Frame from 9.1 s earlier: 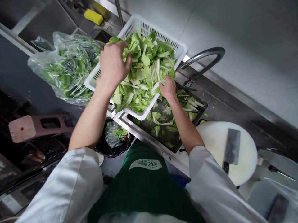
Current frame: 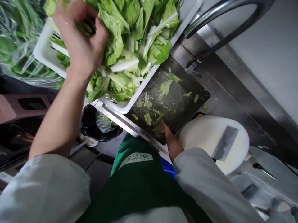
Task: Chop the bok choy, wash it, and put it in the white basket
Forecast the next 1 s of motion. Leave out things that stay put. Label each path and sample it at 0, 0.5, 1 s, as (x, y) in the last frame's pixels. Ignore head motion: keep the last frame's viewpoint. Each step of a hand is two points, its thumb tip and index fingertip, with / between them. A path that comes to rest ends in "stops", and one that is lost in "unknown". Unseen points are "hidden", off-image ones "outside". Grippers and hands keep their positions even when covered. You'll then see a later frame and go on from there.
bunch of chopped bok choy: (105, 25) (93, 7) outside
left hand: (96, 18)/(94, 23) (96, 24)/(96, 32) (98, 39)/(94, 34)

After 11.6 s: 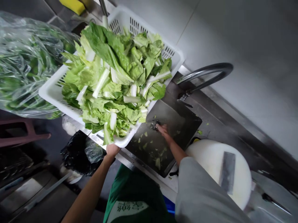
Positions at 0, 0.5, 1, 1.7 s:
round metal drain stopper: (155, 125) (195, 113) (200, 111) (200, 111)
right hand: (156, 124)/(157, 127) (193, 114)/(196, 116) (184, 125)/(184, 123) (156, 157)/(156, 155)

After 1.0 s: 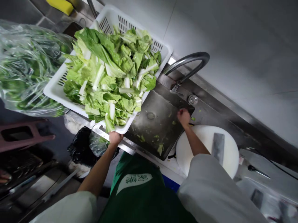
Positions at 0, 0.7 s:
right hand: (179, 114)/(179, 112) (155, 145)/(155, 143)

